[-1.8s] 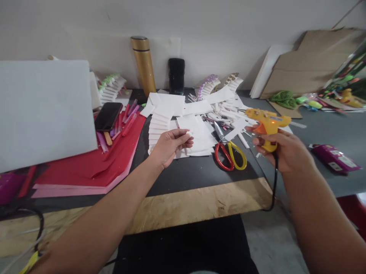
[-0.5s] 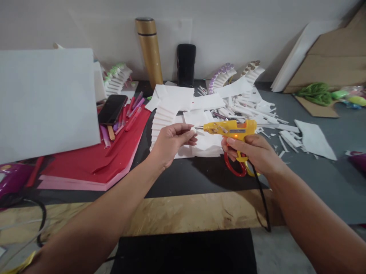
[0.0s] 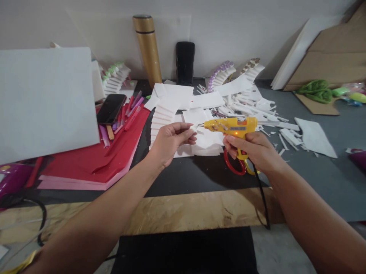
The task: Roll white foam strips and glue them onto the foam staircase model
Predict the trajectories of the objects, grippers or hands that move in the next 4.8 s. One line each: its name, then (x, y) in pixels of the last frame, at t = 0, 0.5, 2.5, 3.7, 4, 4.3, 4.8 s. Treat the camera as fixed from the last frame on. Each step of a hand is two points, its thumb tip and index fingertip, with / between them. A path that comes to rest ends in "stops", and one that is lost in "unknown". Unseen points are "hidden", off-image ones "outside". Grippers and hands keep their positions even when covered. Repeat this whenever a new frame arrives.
yellow hot glue gun: (236, 127) (237, 127) (266, 141) stops
small rolled white foam strip: (194, 128) (193, 129) (201, 133) (205, 137) stops
left hand: (195, 131)/(193, 127) (196, 131)/(194, 128) (205, 137)/(202, 131) (207, 141)/(204, 137) stops
right hand: (225, 137)/(230, 151) (226, 137)/(231, 151) (257, 126)/(256, 135) (209, 134)/(207, 137) (209, 135)/(208, 140) (208, 136)/(207, 141) (207, 137)/(207, 143)

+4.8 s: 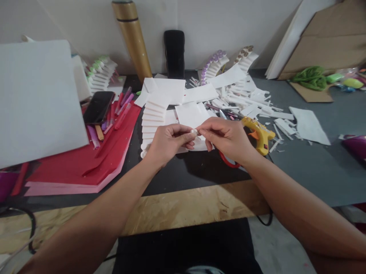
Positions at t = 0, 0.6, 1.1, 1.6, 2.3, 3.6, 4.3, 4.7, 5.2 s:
left hand: (199, 134)/(194, 133) (199, 134)/(195, 133) (200, 135)/(194, 135) (200, 135)/(194, 136) (198, 136)/(195, 134) (198, 135)/(196, 131) (193, 129)/(194, 129) stops
right hand: (199, 131)/(199, 138) (202, 134)/(196, 136) (204, 137)/(195, 136) (203, 137)/(195, 136) (201, 131)/(198, 135) (198, 136)/(194, 135) (202, 134)/(194, 130) (205, 137)/(193, 133) (207, 136)/(201, 134)

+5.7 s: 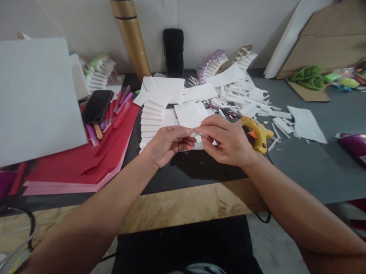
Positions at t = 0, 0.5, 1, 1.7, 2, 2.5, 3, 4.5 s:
small rolled white foam strip: (193, 133) (195, 130) (194, 130) (192, 132) (191, 133) (195, 130) (195, 132) (189, 124)
left hand: (195, 133)/(194, 135) (196, 136)/(198, 129) (192, 135)/(197, 131) (190, 134)/(196, 131) (190, 135)/(195, 130) (194, 133)/(198, 128) (198, 134)/(199, 131) (193, 125)/(188, 123)
right hand: (205, 140)/(194, 134) (209, 119)/(215, 125) (200, 128)/(199, 129) (199, 132)/(195, 132) (193, 131)/(201, 138) (195, 129)/(197, 129) (195, 131)/(198, 133) (202, 122)/(204, 126)

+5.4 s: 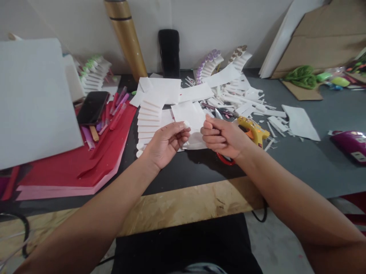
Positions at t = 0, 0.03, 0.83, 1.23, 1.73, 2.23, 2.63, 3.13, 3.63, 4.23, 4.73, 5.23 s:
scissors with red and yellow handles: (225, 157) (225, 157) (225, 157) (225, 157) (225, 157) (225, 157) (225, 157) (225, 157) (225, 157) (225, 157) (222, 142) (225, 151)
small rolled white foam strip: (187, 125) (187, 125) (185, 124) (187, 125) (187, 125) (187, 125) (188, 126) (194, 131) (195, 133) (187, 129) (187, 126) (187, 124)
left hand: (186, 124)/(186, 125) (186, 125)/(187, 126) (184, 124)/(185, 126) (186, 125)/(186, 127) (185, 125)/(186, 127) (185, 125)/(186, 127) (186, 126)/(186, 127) (197, 134)/(194, 130) (197, 133)/(195, 132) (188, 128)/(189, 126) (184, 126)/(187, 125) (187, 127)/(186, 122)
right hand: (201, 115)/(212, 128) (202, 114)/(213, 127) (207, 121)/(206, 116) (209, 108)/(211, 121) (206, 123)/(202, 118) (209, 112)/(205, 113) (207, 116)/(212, 120) (197, 130)/(199, 128) (197, 124)/(197, 130) (226, 128)/(230, 132) (228, 147)/(227, 141) (209, 160)/(221, 134)

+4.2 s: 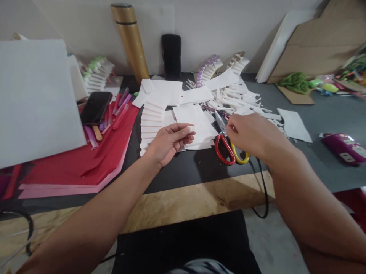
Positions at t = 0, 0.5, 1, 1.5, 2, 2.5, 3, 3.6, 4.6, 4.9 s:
yellow hot glue gun: (254, 132) (254, 132) (254, 132) (254, 132) (254, 132) (254, 132) (254, 132) (251, 133) (230, 112) (224, 120)
scissors with red and yellow handles: (226, 142) (224, 142) (231, 149) (221, 154) (221, 155) (223, 159) (219, 144) (220, 148) stops
small rolled white foam strip: (190, 129) (190, 127) (190, 125) (194, 127) (195, 128) (199, 132) (197, 130) (194, 129) (188, 125) (188, 125)
left hand: (191, 129)/(192, 127) (188, 127)/(190, 126) (190, 128)/(189, 123) (197, 133)/(192, 128) (196, 134)/(191, 131) (198, 135)/(195, 130) (194, 135)/(197, 126) (192, 130)/(200, 126) (185, 125)/(187, 123) (186, 126)/(189, 124)
right hand: (227, 130)/(230, 134) (228, 148)/(227, 142) (212, 159)/(222, 135) (201, 166)/(214, 140) (202, 164)/(214, 146) (208, 159)/(217, 149) (217, 145)/(226, 142) (245, 142)/(259, 151) (232, 116)/(224, 131) (222, 125)/(218, 142)

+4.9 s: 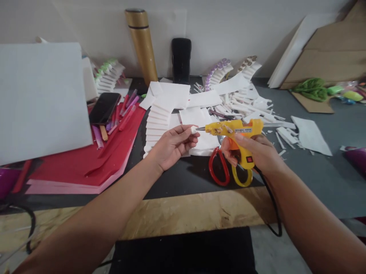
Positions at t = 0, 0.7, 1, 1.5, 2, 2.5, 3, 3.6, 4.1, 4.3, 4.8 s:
yellow hot glue gun: (238, 132) (239, 131) (239, 131) (240, 131) (241, 130) (240, 132) (288, 101) (264, 123) (291, 114) (302, 117) (283, 128)
right hand: (232, 133)/(226, 150) (231, 133)/(230, 153) (231, 134)/(230, 153) (233, 133)/(231, 150) (233, 133)/(231, 150) (233, 133)/(231, 153) (267, 103)/(248, 122) (251, 125)/(243, 132) (278, 112)/(270, 120) (290, 112)/(278, 124) unknown

